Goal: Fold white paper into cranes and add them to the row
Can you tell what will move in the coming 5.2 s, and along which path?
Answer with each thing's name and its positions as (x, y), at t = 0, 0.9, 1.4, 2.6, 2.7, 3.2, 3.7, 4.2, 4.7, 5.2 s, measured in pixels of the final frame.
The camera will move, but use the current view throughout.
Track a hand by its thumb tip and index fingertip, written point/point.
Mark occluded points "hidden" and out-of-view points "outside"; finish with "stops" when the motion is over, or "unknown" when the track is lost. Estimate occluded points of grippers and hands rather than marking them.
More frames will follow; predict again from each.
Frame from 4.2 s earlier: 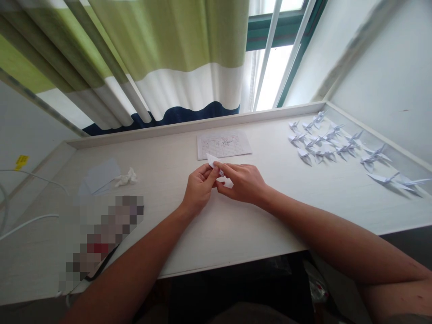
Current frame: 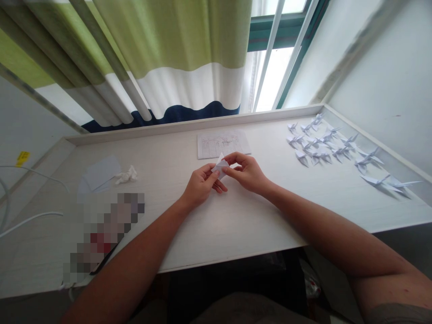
white paper being folded: (221, 167) (219, 165) (221, 165) (219, 167) (220, 168) (219, 170) (222, 172) (223, 177) stops
left hand: (227, 169)/(225, 171) (222, 165)/(223, 169) (223, 165)/(224, 167) (216, 161)/(220, 171) (219, 163)/(220, 171) (220, 165)/(220, 172) (217, 172)/(215, 172) (223, 184)/(226, 184) stops
right hand: (220, 169)/(223, 165) (222, 172)/(217, 173) (218, 167)/(223, 167) (218, 170)/(224, 172) (218, 170)/(224, 172) (220, 170)/(225, 176) (223, 169)/(230, 177) (226, 177)/(226, 174) (229, 170)/(226, 170) (228, 187)/(224, 178)

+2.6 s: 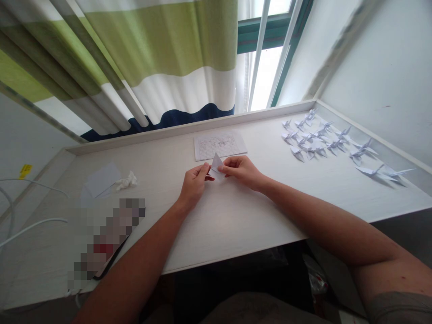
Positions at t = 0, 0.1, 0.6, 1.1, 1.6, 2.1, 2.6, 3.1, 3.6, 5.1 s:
white paper being folded: (216, 167) (217, 169) (216, 171) (219, 172) (221, 177) stops
left hand: (212, 161)/(217, 172) (215, 163)/(218, 171) (217, 165)/(217, 173) (214, 173)/(212, 173) (221, 184)/(224, 184) (220, 184)/(223, 186) (220, 185)/(222, 186) (221, 182)/(222, 183) stops
right hand: (215, 170)/(221, 172) (215, 171)/(221, 172) (216, 170)/(222, 176) (220, 169)/(228, 177) (224, 177)/(224, 175) (226, 170)/(224, 170) (226, 187)/(222, 178) (224, 181)/(223, 185) (226, 183)/(224, 186) (223, 177)/(224, 181)

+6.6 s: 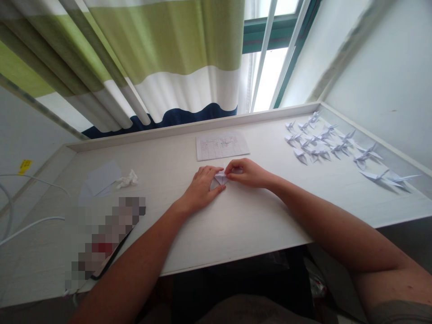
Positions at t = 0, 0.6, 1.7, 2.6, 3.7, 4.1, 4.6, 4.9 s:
left hand: (222, 186)/(224, 172) (221, 185)/(222, 181) (221, 184)/(225, 182) (222, 184)/(225, 184) (223, 184)/(224, 181) (223, 185)/(225, 183) (222, 180)/(223, 181) (214, 182)/(217, 187)
right hand: (228, 176)/(228, 178) (229, 171)/(229, 173) (227, 171)/(228, 174) (227, 171)/(226, 166) (226, 180)/(223, 180) stops

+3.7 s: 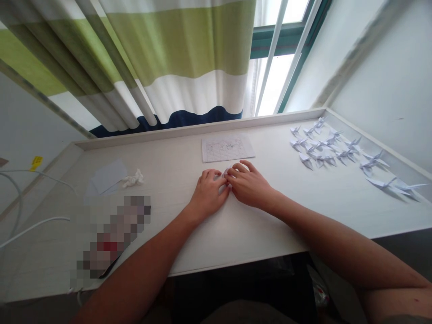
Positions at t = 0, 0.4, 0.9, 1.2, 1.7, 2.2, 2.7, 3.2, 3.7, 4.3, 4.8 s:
left hand: (228, 186)/(229, 184) (228, 187)/(230, 185) (227, 183)/(229, 183) (219, 184)/(222, 189) (224, 183)/(221, 189) (224, 183)/(229, 182) (227, 186)/(229, 181) (226, 182)/(227, 182) (227, 182)/(229, 184) (228, 183)/(230, 181) (227, 183)/(229, 176)
right hand: (232, 182)/(228, 182) (232, 186)/(227, 182) (233, 182)/(227, 180) (231, 180)/(226, 180) (231, 179)/(227, 176) (232, 176)/(227, 171) (238, 175)/(228, 167) (243, 172)/(229, 169) (236, 176)/(235, 178) (235, 170)/(232, 173) (236, 177)/(233, 179)

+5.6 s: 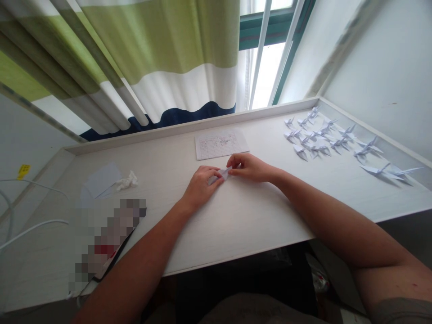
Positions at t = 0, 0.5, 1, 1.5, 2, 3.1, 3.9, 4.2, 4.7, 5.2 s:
white paper being folded: (223, 174) (223, 171) (223, 171) (223, 172) (221, 171) (223, 176) (220, 166) (220, 173) (221, 176) (225, 179)
left hand: (222, 179)/(222, 179) (230, 172)/(226, 169) (229, 171)/(228, 172) (231, 172)/(228, 170) (230, 172)/(227, 167) (231, 173)/(232, 175) (223, 172)/(220, 154) (222, 166)/(228, 169) (225, 167)/(226, 175) (225, 169)/(227, 178)
right hand: (228, 172)/(229, 169) (225, 165)/(224, 157) (221, 168)/(221, 172) (221, 165)/(225, 164) (220, 166)/(223, 162) (223, 170)/(223, 172) (221, 168)/(221, 166) (221, 166)/(222, 167) stops

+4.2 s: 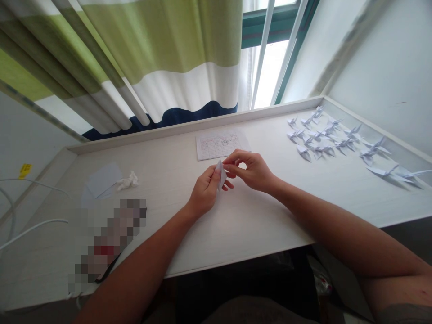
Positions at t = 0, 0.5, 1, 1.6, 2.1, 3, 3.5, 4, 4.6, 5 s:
white paper being folded: (221, 175) (222, 177) (225, 180) (227, 185) (226, 182) (222, 178) (225, 171) (227, 170) (228, 171) (230, 174)
left hand: (223, 167)/(229, 170) (226, 168)/(227, 176) (226, 171)/(228, 179) (225, 172)/(230, 183) (223, 170)/(221, 181) (220, 170)/(220, 174) (218, 172)/(217, 168) (219, 171)/(217, 171) (221, 173)/(222, 176) (225, 182)/(224, 184)
right hand: (222, 167)/(223, 168) (220, 169)/(222, 169) (221, 169)/(224, 170) (221, 171)/(222, 173) (219, 170)/(223, 172) (219, 176)/(221, 178) (223, 166)/(226, 170) stops

